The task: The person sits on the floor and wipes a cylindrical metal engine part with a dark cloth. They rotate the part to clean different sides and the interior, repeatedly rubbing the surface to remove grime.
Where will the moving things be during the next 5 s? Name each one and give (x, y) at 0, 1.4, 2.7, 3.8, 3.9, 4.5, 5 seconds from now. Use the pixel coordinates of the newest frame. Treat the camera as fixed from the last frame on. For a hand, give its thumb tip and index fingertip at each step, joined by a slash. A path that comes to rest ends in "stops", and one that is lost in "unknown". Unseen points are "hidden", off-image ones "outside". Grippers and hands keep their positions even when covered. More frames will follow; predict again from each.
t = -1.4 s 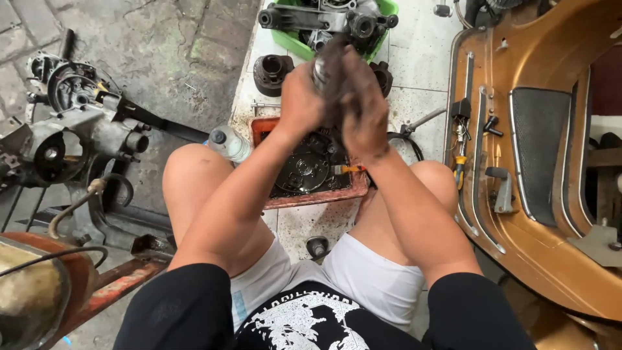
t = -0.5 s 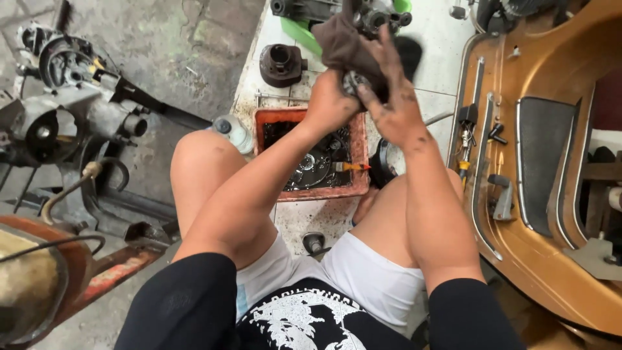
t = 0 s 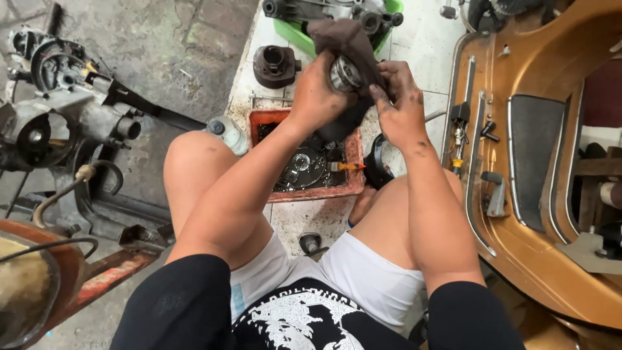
silver metal piston: (344, 75) hidden (356, 87) (357, 73) (354, 79) (348, 76) (361, 86)
dark cloth rag: (354, 70) (342, 101) (370, 95) (362, 116) (357, 116) (358, 100) (367, 113)
left hand: (356, 92)/(347, 61) (360, 92)/(347, 95) (356, 75)/(359, 75) (371, 76)/(364, 58) (354, 50)/(360, 63) (334, 50)/(355, 60) (350, 54)/(365, 60)
right hand: (372, 87)/(378, 70) (355, 91)/(352, 61) (366, 91)/(385, 50) (354, 102)/(383, 61) (364, 104)/(376, 64) (357, 99)/(357, 82) (373, 82)/(374, 67)

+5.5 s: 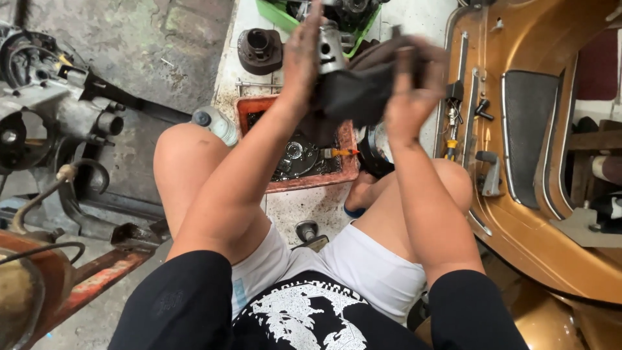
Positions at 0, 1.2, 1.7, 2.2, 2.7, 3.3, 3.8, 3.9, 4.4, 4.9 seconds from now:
silver metal piston: (329, 49) (330, 71) (317, 56) (309, 32) (336, 43) (332, 65) (325, 76) (331, 64) (332, 78) (339, 69)
dark cloth rag: (360, 87) (346, 86) (350, 97) (326, 54) (341, 92) (338, 95) (337, 44) (342, 85) (337, 62) (335, 102)
left hand: (318, 7)/(322, 15) (319, 40)/(342, 43) (306, 19)/(315, 29) (295, 30)/(310, 15) (337, 60)/(324, 22) (334, 57)/(320, 54) (310, 40)/(336, 43) (313, 44)/(335, 50) (321, 42)/(337, 36) (327, 47)/(327, 58)
right hand: (405, 53)/(412, 44) (346, 61)/(345, 42) (368, 48)/(379, 43) (310, 85)/(297, 66) (333, 69)/(356, 31) (317, 88)/(344, 36) (312, 91)/(318, 53) (317, 85)/(341, 33) (323, 82)/(328, 51) (325, 82)/(348, 42)

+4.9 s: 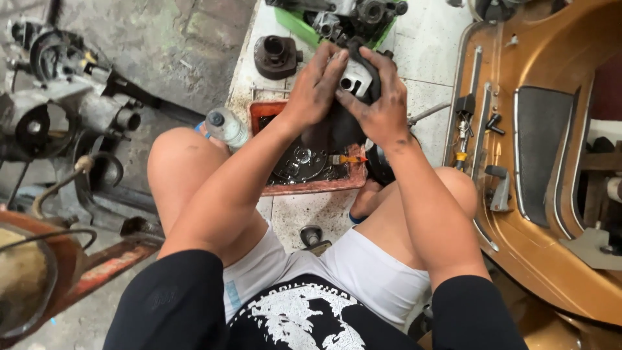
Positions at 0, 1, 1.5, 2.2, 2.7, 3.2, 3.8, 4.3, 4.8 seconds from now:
silver metal piston: (354, 78) hidden hidden (340, 71) (345, 68) (356, 64) (332, 62) (340, 56) (327, 59)
dark cloth rag: (348, 109) (356, 46) (364, 66) (359, 94) (385, 81) (385, 81) (374, 93) (399, 91) (365, 103)
left hand: (344, 56)/(342, 67) (332, 48)/(342, 44) (330, 53)/(335, 65) (352, 65)/(342, 72) (360, 69)/(346, 72) (342, 51)/(341, 61) (341, 58)/(336, 57) (328, 35)/(336, 39) (310, 28)/(349, 31)
right hand: (339, 89)/(364, 52) (340, 93)/(341, 82) (328, 118)/(345, 63) (342, 98)/(365, 58) (407, 48)/(407, 38) (393, 62)/(390, 52) (360, 104)/(379, 51) (439, 58)/(432, 47) (384, 78)/(381, 75)

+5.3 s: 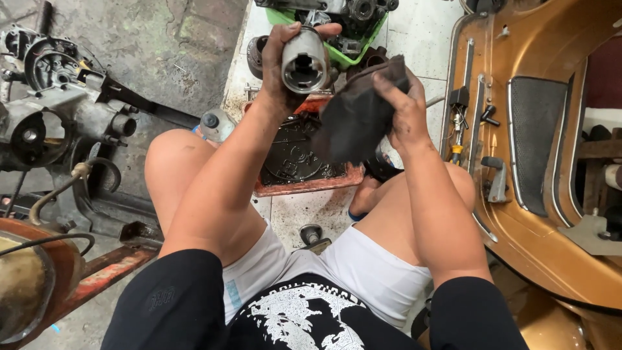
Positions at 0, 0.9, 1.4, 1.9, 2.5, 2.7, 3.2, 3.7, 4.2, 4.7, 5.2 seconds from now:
silver metal piston: (305, 62) (331, 71) (330, 68) (322, 53) (311, 129) (322, 133) (334, 120) (308, 93) (312, 108) (315, 121) hidden
dark cloth rag: (360, 112) (342, 103) (344, 103) (353, 86) (375, 81) (374, 75) (363, 94) (341, 127) (367, 140) (360, 136) (371, 155)
left hand: (294, 25)/(341, 31) (319, 43)/(320, 56) (316, 42)/(318, 54) (324, 42)/(312, 36) (334, 126)/(335, 109) (354, 125)/(336, 109) (355, 98)/(353, 95) (323, 70)/(324, 52) (340, 104)/(344, 90) (333, 94)/(339, 105) (352, 114)/(367, 75)
right hand: (376, 77)/(383, 77) (325, 104)/(349, 78) (341, 102)/(338, 77) (369, 66)/(360, 56) (405, 55)/(426, 23) (408, 52)/(436, 20) (374, 111)/(351, 64) (361, 84)/(354, 83) (358, 109)/(357, 106) (360, 106)/(354, 113) (372, 104)/(357, 105)

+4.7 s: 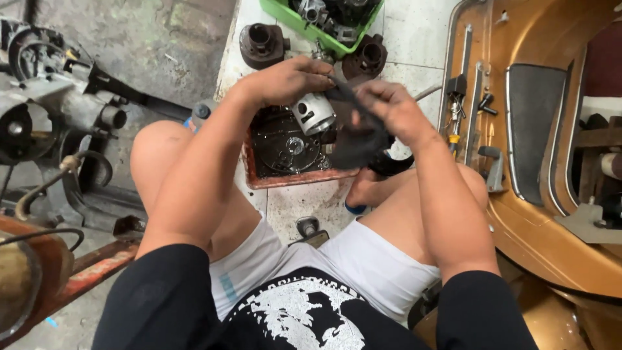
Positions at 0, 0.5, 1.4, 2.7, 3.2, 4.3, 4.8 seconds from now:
silver metal piston: (313, 112) hidden hidden (345, 84) (345, 84) (351, 94) (357, 92)
dark cloth rag: (360, 126) (371, 146) (360, 154) (381, 105) (368, 122) (370, 134) (376, 128)
left hand: (331, 83)/(337, 94) (351, 104)/(367, 63) (351, 106)/(360, 75) (339, 74)/(335, 61) (342, 81)/(339, 64) (356, 116)/(354, 68) (350, 112)/(349, 66)
right hand: (359, 95)/(353, 103) (371, 94)/(356, 94) (366, 98)/(360, 99) (370, 96)/(373, 89) (360, 99)/(361, 91) (378, 98)/(372, 88) (367, 96)/(373, 86)

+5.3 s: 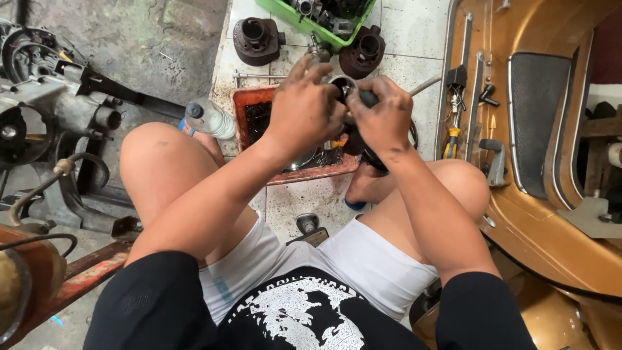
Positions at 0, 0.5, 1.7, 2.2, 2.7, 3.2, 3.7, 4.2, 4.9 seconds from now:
silver metal piston: (341, 91) (327, 88) (335, 95) (340, 92) (345, 88) (350, 84) (317, 69) (324, 72) (324, 71)
dark cloth rag: (363, 119) (345, 105) (352, 109) (344, 101) (352, 106) (371, 133) (375, 101) (350, 123) (356, 98)
left hand: (343, 102)/(332, 113) (312, 103)/(315, 113) (322, 96)/(319, 101) (334, 109)/(327, 110) (337, 98)/(334, 98) (357, 112)/(345, 60) (314, 75)/(319, 51) (307, 39)/(339, 48) (312, 34)/(342, 45)
right hand: (354, 92)/(359, 93) (335, 87)/(338, 85) (340, 92)/(339, 82) (332, 91)/(342, 96) (346, 89)/(353, 100) (366, 76)/(366, 93) (395, 69)/(396, 55) (354, 85)/(352, 79) (362, 68)/(363, 67)

